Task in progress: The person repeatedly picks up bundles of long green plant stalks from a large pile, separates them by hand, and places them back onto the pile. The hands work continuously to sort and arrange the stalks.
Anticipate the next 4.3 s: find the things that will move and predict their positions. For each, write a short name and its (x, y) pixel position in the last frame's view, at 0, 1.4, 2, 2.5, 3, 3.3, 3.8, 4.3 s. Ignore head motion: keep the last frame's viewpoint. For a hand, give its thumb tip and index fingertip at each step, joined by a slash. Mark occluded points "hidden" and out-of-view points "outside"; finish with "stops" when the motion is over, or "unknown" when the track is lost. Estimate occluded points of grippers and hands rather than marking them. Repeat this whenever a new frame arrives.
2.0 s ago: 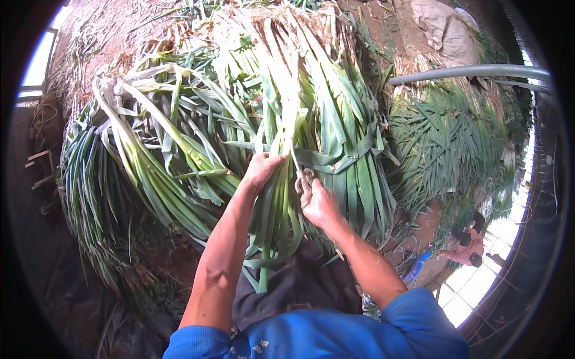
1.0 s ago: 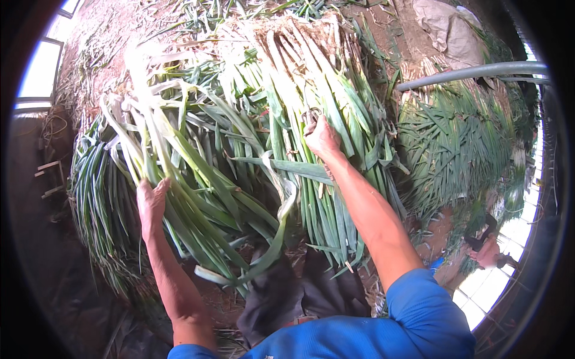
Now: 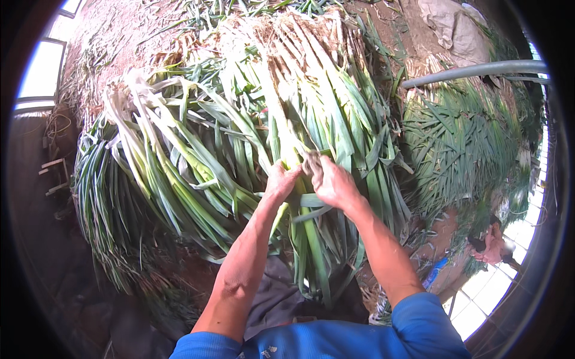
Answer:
cloth-wrapped peeling tool: (312, 164) (314, 116) (295, 141) (276, 162) (308, 182) (305, 194) (279, 139) (271, 119)
bunch of long green onions: (292, 163) (260, 168) (154, 162) stops
bunch of long green onions: hidden hidden (278, 137) (265, 158) (277, 180) (279, 185) (271, 180) (269, 182)
left hand: (303, 166)/(298, 162) (267, 173)/(262, 163) (279, 134)/(270, 128) (267, 152)/(269, 155) (273, 177)/(281, 173) (276, 184)/(281, 181) (276, 193)/(281, 191) (266, 196)/(278, 197)
right hand: (318, 171)/(320, 165) (311, 115)/(308, 115) (293, 145)/(297, 139) (277, 184)/(269, 162) (317, 192)/(317, 183) (313, 200)/(317, 194) (282, 147)/(287, 140) (268, 119)/(274, 119)

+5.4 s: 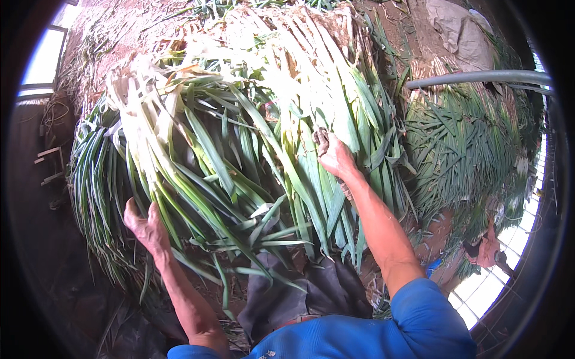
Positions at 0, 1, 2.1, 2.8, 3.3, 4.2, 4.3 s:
cloth-wrapped peeling tool: (321, 139) (322, 172) (278, 110) (233, 139) (309, 158) (304, 181) (301, 177)
bunch of long green onions: hidden (278, 167) (277, 177) (194, 190) (207, 171) stops
bunch of long green onions: hidden hidden hidden hidden (295, 164) (283, 182) (283, 180)
left hand: (147, 205)/(129, 201) (285, 166)/(286, 167) (283, 181)/(284, 185) (196, 210)/(192, 204) (312, 178)/(299, 176) (274, 175)/(287, 177) (274, 175)/(286, 175)
right hand: (319, 145)/(318, 140) (327, 178)/(326, 172) (279, 110)/(285, 113) (233, 158)/(231, 149) (308, 171)/(312, 163) (310, 192)/(316, 184) (305, 187)/(313, 180)

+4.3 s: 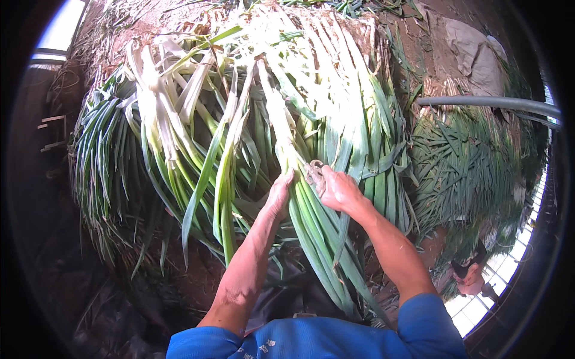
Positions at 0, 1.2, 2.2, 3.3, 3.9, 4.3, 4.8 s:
cloth-wrapped peeling tool: (314, 174) (289, 119) (339, 139) (311, 171) (297, 115) (387, 95) (353, 113)
bunch of long green onions: (296, 175) (157, 162) (160, 153) (160, 153) (160, 153) hidden hidden
bunch of long green onions: hidden hidden (301, 137) (293, 185) (280, 193) (164, 177) (178, 178)
left hand: (288, 168)/(299, 171) (162, 159)/(156, 159) (309, 141)/(300, 135) (295, 180)/(296, 178) (286, 192)/(283, 180) (157, 171)/(144, 165) (344, 120)/(339, 116)
right hand: (318, 184)/(326, 178) (300, 111)/(292, 108) (343, 132)/(339, 133) (316, 176)/(321, 175) (298, 122)/(303, 122) (382, 103)/(390, 102) (350, 118)/(356, 116)

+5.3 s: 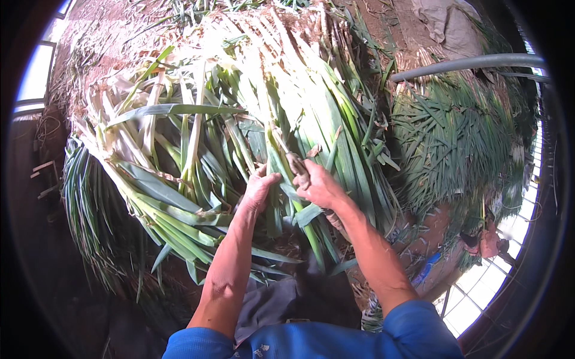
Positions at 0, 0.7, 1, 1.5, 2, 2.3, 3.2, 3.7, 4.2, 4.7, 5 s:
cloth-wrapped peeling tool: (296, 166) (293, 166) (272, 158) (263, 113) (297, 200) (305, 180) (309, 135) (304, 189) (326, 170) (316, 174) (300, 134)
bunch of long green onions: (276, 162) (271, 170) (264, 175) (259, 167) (265, 178) (248, 181) (131, 207) stops
bunch of long green onions: hidden hidden hidden hidden hidden hidden (291, 124) (293, 169) (303, 171) (291, 177) (286, 171)
left hand: (279, 175)/(279, 161) (272, 170)/(274, 169) (264, 175)/(270, 178) (259, 172)/(268, 183) (257, 169)/(269, 177) (249, 181)/(251, 179) (298, 124)/(297, 122) (280, 155)/(296, 155) (301, 165)/(308, 162) (302, 181)/(302, 175) (300, 195)/(299, 192)
right hand: (299, 186)/(298, 177) (294, 174)/(301, 171) (275, 162)/(283, 157) (259, 117)/(268, 120) (302, 203)/(305, 198) (312, 191)/(309, 179) (314, 147)/(316, 142) (299, 212)/(297, 191) (328, 180)/(334, 173) (321, 180)/(327, 176) (301, 137)/(308, 134)

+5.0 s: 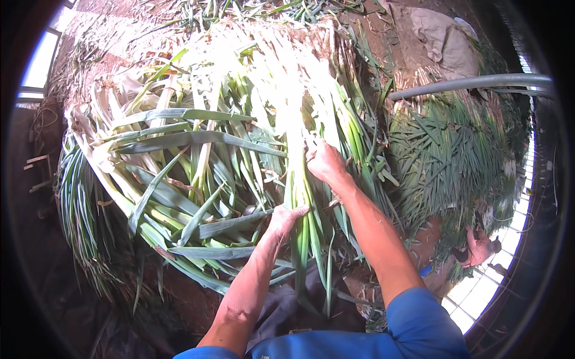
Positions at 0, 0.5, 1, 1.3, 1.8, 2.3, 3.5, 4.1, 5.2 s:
cloth-wrapped peeling tool: (312, 148) (311, 126) (349, 110) (341, 121) (312, 208) (297, 192) (322, 131) (316, 137) (322, 203)
bunch of long green onions: (298, 184) (280, 202) (124, 217) stops
bunch of long green onions: hidden hidden hidden hidden (283, 191) (279, 194) (147, 201) stops
bunch of long green onions: hidden hidden hidden hidden hidden hidden hidden (288, 145) (291, 186)
left hand: (308, 208)/(306, 205) (287, 221)/(287, 215) (104, 219)/(89, 221) (265, 159)/(267, 156) (293, 191)/(294, 196) (287, 196)/(289, 205) (208, 168)/(202, 159) (300, 132)/(284, 125) (298, 196)/(281, 184)
right hand: (313, 152)/(318, 148) (306, 125)/(311, 123) (350, 115)/(357, 113) (341, 130)/(348, 128) (317, 214)/(322, 210) (302, 197)/(308, 196) (312, 136)/(323, 128) (317, 140)/(319, 139) (330, 212)/(335, 205)

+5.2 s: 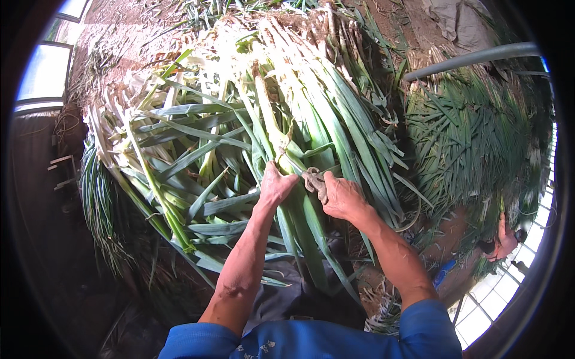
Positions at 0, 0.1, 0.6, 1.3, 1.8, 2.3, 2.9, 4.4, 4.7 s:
cloth-wrapped peeling tool: (314, 181) (313, 185) (300, 167) (274, 104) (290, 119) (335, 119) (318, 181) (304, 122) (307, 114)
bunch of long green onions: (287, 166) (281, 170) (267, 168) (252, 162) (154, 169) (128, 179) (123, 170) stops
bunch of long green onions: hidden hidden hidden hidden hidden hidden (296, 174) (129, 205) (129, 193)
left hand: (292, 176)/(277, 165) (293, 175)/(280, 166) (291, 179)/(272, 169) (278, 182)/(272, 169) (183, 198)/(175, 164) (161, 175)/(152, 160) (298, 162)/(306, 167) (135, 200)/(134, 202) (148, 187)/(144, 181)
right hand: (323, 192)/(328, 184) (322, 196)/(327, 189) (306, 174)/(315, 171) (273, 110)/(279, 113) (293, 123)/(301, 121) (332, 123)/(341, 115) (324, 185)/(330, 183) (300, 125)/(314, 110) (303, 124)/(312, 115)

